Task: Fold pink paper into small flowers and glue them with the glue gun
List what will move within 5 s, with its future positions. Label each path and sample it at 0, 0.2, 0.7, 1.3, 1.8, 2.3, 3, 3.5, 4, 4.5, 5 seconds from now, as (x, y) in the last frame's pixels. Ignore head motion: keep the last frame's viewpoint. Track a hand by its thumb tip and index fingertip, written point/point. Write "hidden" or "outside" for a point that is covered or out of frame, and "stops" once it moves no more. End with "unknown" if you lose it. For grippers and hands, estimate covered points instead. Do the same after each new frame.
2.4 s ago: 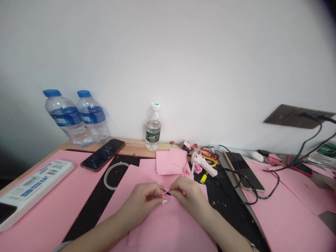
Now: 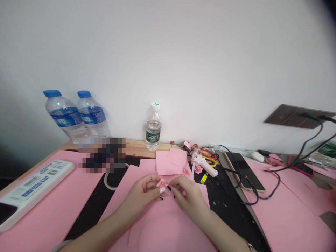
small pink paper rose: (162, 185) (161, 183) (163, 187) (163, 188) (164, 188) (164, 188) (205, 174) (200, 177) (197, 178) stops
left hand: (166, 186)/(163, 184) (166, 183)/(164, 183) (169, 189)/(168, 188) (162, 184)/(165, 185) (164, 183)/(164, 185) (165, 185)/(162, 191) (157, 175)/(158, 180) (159, 196)/(163, 188) (157, 191)/(162, 182) (161, 186)/(166, 170) (161, 187)/(166, 171)
right hand: (173, 188)/(169, 190) (172, 188)/(169, 189) (173, 189)/(169, 192) (174, 189)/(170, 192) (174, 186)/(170, 192) (172, 192)/(168, 191) (209, 173)/(208, 177) (210, 176)/(205, 181) (208, 163)/(208, 170) (188, 159)/(184, 158) (174, 155)/(171, 157)

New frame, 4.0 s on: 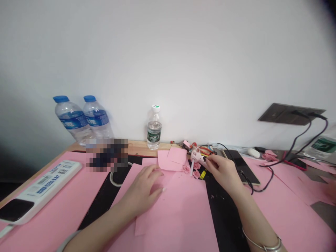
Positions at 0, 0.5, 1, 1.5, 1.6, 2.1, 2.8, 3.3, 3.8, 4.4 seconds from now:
pink paper square: (177, 156) (177, 156) (172, 155) (171, 176) (171, 177) (168, 184) (168, 189) (169, 199) (171, 176) (169, 177)
left hand: (160, 187)/(164, 179) (164, 182)/(167, 168) (164, 183)/(167, 169) (163, 173)/(162, 178) (163, 175)/(154, 186) (159, 177)/(153, 183) (172, 196)/(166, 203) (169, 190)/(166, 203) (157, 174)/(151, 188) (173, 201)/(173, 176)
right hand: (207, 160)/(207, 166) (188, 157)/(184, 156) (175, 154)/(172, 155) (178, 169)/(182, 178) (178, 171)/(186, 182) (181, 181)/(184, 192) (166, 210)/(171, 203) (167, 205)/(174, 201) (184, 180)/(181, 182) (173, 197)/(168, 192)

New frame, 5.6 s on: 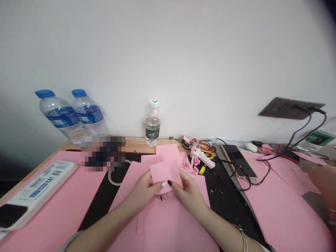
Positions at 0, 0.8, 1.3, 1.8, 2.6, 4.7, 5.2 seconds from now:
pink paper square: (165, 176) (169, 180) (169, 180) (168, 180) (167, 181) (172, 190) (171, 187)
left hand: (169, 182)/(168, 178) (170, 186)/(169, 190) (167, 182)/(170, 185) (169, 185)/(172, 184) (168, 185)/(162, 191) (168, 192)/(167, 198) (166, 188)/(164, 194)
right hand: (171, 181)/(168, 177) (180, 182)/(168, 170) (179, 185)/(166, 172) (180, 187)/(165, 174) (174, 183)/(170, 170) unknown

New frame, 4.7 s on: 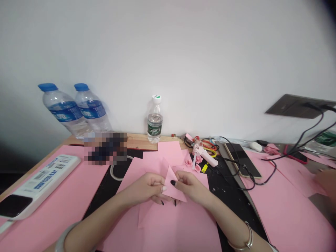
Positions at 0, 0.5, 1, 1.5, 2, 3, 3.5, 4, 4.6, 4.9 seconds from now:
pink paper square: (173, 187) (172, 184) (171, 184) (168, 178) (166, 174) (173, 211) (173, 192) (165, 176) (166, 177) (165, 180)
left hand: (170, 188)/(168, 194) (167, 185)/(165, 190) (170, 186)/(166, 192) (169, 180)/(160, 185) (165, 175)/(158, 180) (172, 213)/(156, 205) (172, 193)/(161, 194) (167, 174)/(168, 179) stops

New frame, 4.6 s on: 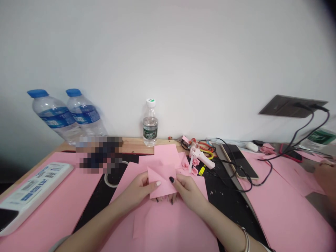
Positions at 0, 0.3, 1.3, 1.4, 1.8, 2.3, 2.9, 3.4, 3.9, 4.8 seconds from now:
left hand: (164, 181)/(164, 184) (164, 180)/(165, 182) (155, 177)/(162, 177) (154, 175)/(161, 179) (162, 183)/(164, 177) (163, 184)/(168, 176) (163, 183)/(167, 175) (163, 183)/(167, 177) (164, 185)/(166, 184) (162, 187)/(163, 190)
right hand: (170, 177)/(170, 192) (167, 181)/(172, 189) (175, 181)/(169, 178) (178, 179)/(169, 182) (166, 184)/(165, 177) (167, 183)/(164, 177) (168, 181)/(165, 176) (168, 183)/(165, 176) (168, 183)/(166, 179) (168, 184)/(168, 184)

